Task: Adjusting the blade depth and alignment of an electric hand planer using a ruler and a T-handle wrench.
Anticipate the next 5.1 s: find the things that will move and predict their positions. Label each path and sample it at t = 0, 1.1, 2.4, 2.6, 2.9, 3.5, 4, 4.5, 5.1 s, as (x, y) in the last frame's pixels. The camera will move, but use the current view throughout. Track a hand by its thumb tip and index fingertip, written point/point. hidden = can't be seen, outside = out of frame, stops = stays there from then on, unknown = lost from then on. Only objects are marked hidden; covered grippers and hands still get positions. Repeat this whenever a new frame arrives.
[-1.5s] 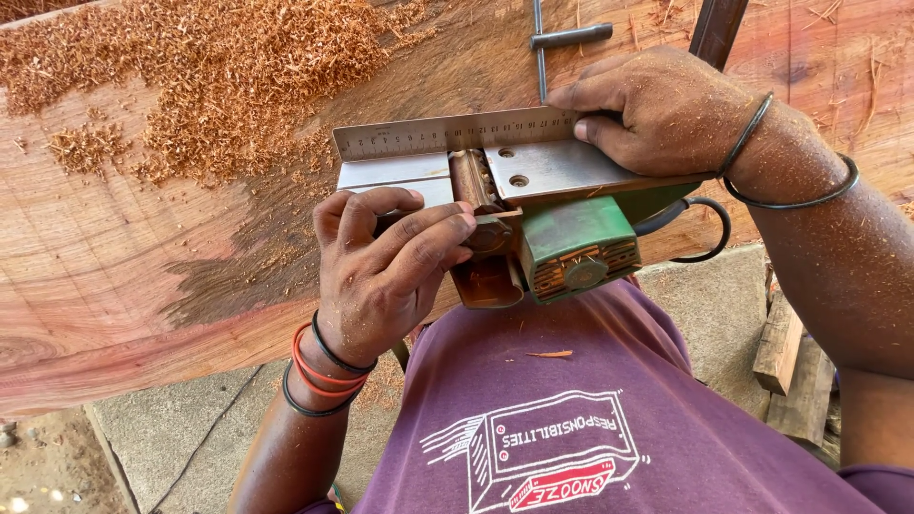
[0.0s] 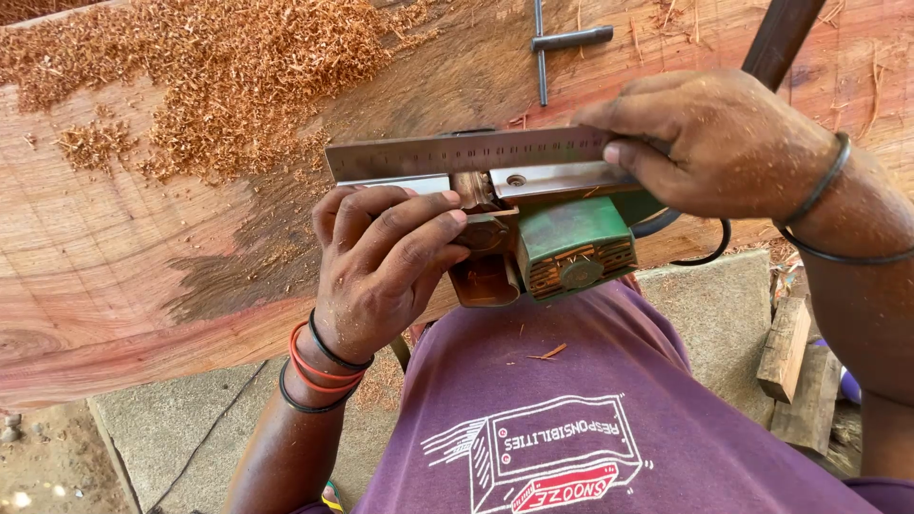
steel try square ruler with black handle: (560, 146) (552, 159) (544, 158) (544, 157) (543, 156) (543, 158) (542, 159) (547, 162) (572, 141)
right hand: (616, 153)/(588, 125) (609, 168)/(582, 139) (606, 166)/(578, 137) (606, 166)/(576, 139) (605, 170)/(577, 140) (605, 170)/(576, 143) (603, 171)/(575, 143) (609, 173)/(577, 149) (634, 171)/(599, 134)

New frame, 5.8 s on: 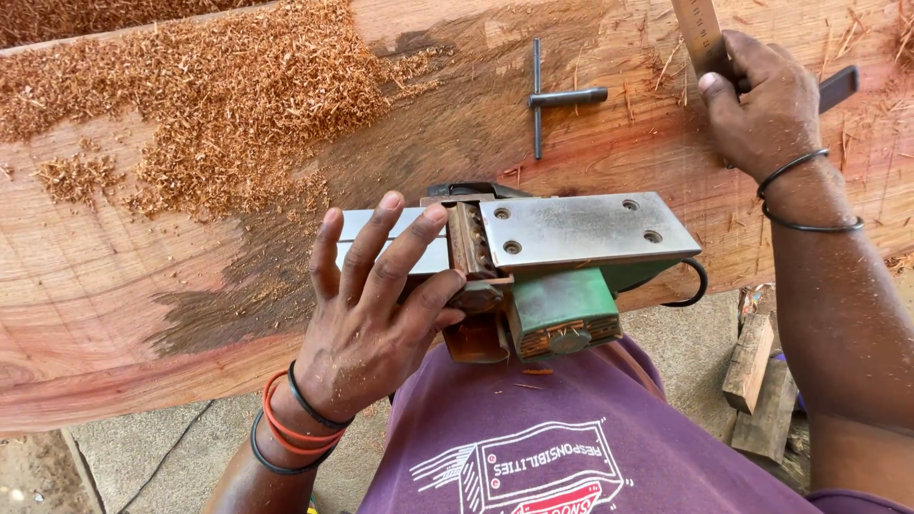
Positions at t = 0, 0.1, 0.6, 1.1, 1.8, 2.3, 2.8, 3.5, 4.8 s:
green electric hand planer: (514, 267) (512, 265) (504, 263) (497, 259) (491, 262) (489, 261) (490, 262) (489, 256) (497, 267)
steel try square ruler with black handle: (708, 50) (697, 43) (616, 38) stops
metal T-handle wrench: (554, 99) (554, 99) (535, 98) (512, 126) (461, 199) (456, 198) (455, 193) (509, 63) (488, 139)
left hand: (460, 316)/(453, 282) (458, 315)/(453, 281) (450, 316)/(448, 287) (441, 314)/(449, 297) (440, 311)/(449, 294) (439, 313)/(446, 295) (439, 312)/(448, 294) (456, 326)/(462, 286) (458, 330)/(447, 322)
right hand: (714, 81)/(713, 68) (708, 82)/(702, 68) (572, 109)/(579, 68) (551, 166)/(534, 111) (499, 255)/(479, 216) (494, 256)/(474, 218) (492, 250)/(472, 213) (547, 125)/(546, 94) (520, 166)/(517, 164)

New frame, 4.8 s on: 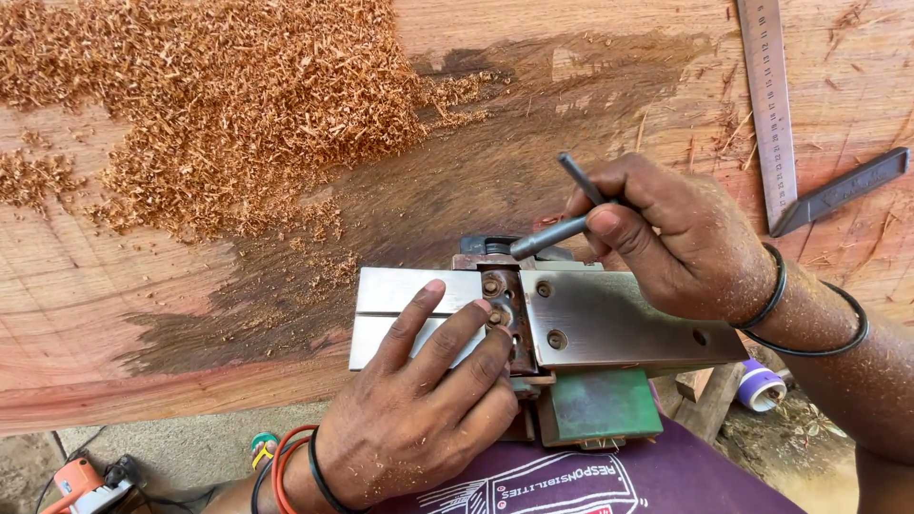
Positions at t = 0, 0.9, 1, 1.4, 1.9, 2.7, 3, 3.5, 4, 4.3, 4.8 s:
metal T-handle wrench: (583, 218) (565, 236) (563, 237) (539, 262) (538, 263) (535, 253) (535, 250) (538, 246) (539, 244) (537, 244) (555, 310)
left hand: (497, 409)/(484, 395) (494, 406)/(494, 376) (496, 408)/(502, 375) (496, 409)/(518, 359) (494, 407)/(515, 362) (496, 410)/(513, 358) (499, 407)/(514, 355) (498, 406)/(518, 350) (500, 402)/(518, 347) (498, 402)/(519, 348) (488, 398)/(499, 365)
right hand: (591, 220)/(580, 208) (573, 239)/(557, 219) (580, 236)/(566, 210) (593, 271)/(541, 256) (587, 279)/(544, 277) (557, 268)/(559, 238) (556, 264)/(545, 230) (551, 257)/(540, 212) (549, 252)/(538, 204) (548, 255)/(531, 210) (600, 315)/(564, 296)

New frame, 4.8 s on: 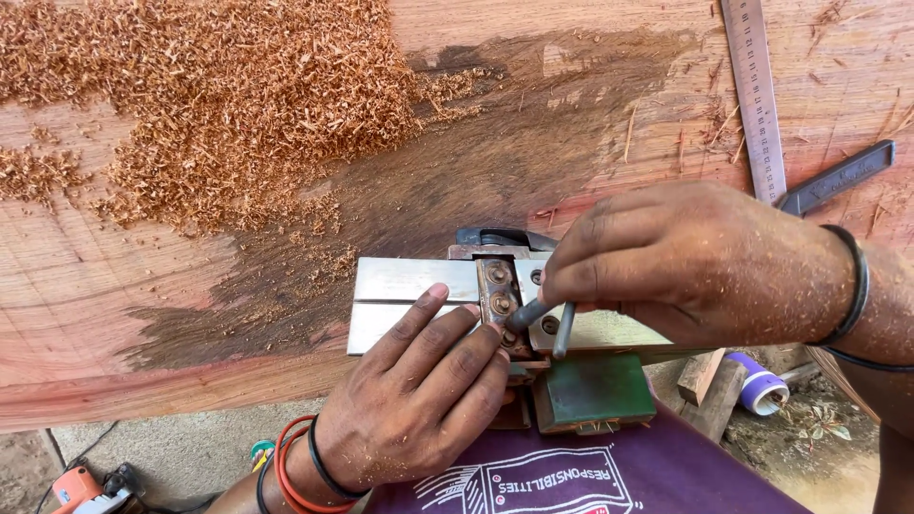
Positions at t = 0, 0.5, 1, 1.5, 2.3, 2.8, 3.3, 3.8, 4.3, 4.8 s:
green electric hand planer: (540, 327) (539, 328) (539, 325) (539, 322) (544, 337) (554, 345) (560, 327) (563, 325) (555, 328) (557, 340)
steel try square ruler with black handle: (760, 114) (760, 114) (760, 114) (760, 114) (760, 114) (782, 83) (843, 94) (685, 233) (616, 227) (605, 223)
metal T-handle wrench: (550, 304) (547, 312) (543, 301) (549, 299) (706, 141) (717, 167) stops
left hand: (486, 393)/(498, 359) (485, 388)/(494, 359) (486, 390)/(492, 354) (498, 390)/(495, 350) (505, 400)/(501, 345) (504, 396)/(526, 347) (509, 376)/(496, 329) (513, 365)/(509, 317) (511, 365)/(509, 318) (513, 377)/(506, 329)
right hand: (595, 309)/(559, 290) (596, 328)/(555, 306) (568, 320)/(553, 284) (556, 304)/(552, 278) (719, 102)/(721, 81) (757, 115)/(811, 83) (797, 111)/(814, 82) (673, 237)/(680, 198) (617, 226)/(615, 199) (614, 225)/(613, 194)

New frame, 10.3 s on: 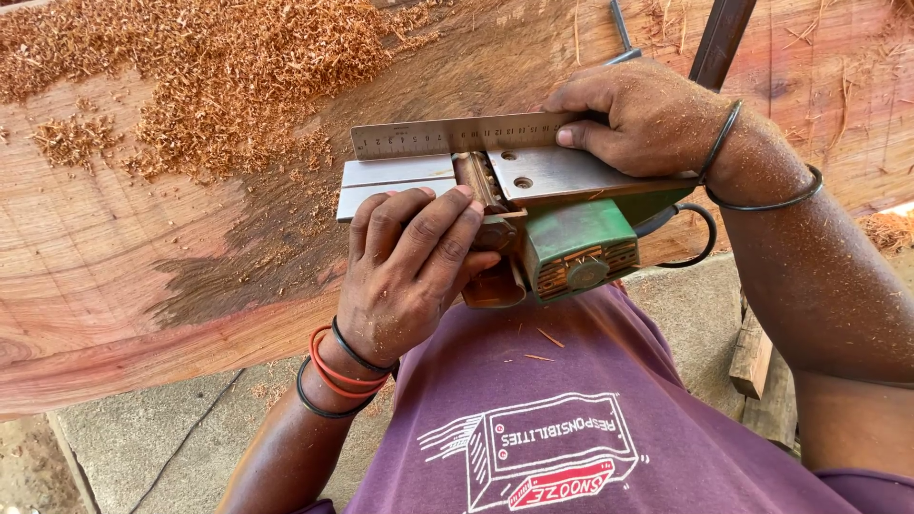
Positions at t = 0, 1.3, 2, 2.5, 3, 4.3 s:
steel try square ruler with black handle: (543, 130) (543, 131) (542, 131) (541, 131) (540, 131) (564, 163)
left hand: (489, 260)/(476, 204) (489, 259)/(474, 207) (490, 261)/(468, 206) (488, 259)/(474, 199) (488, 262)/(472, 199) (491, 254)/(447, 195)
right hand: (566, 137)/(550, 117) (564, 139)/(546, 117) (565, 141)/(549, 120) (563, 139)/(548, 118) (563, 140)/(547, 121) (591, 177)/(576, 149)

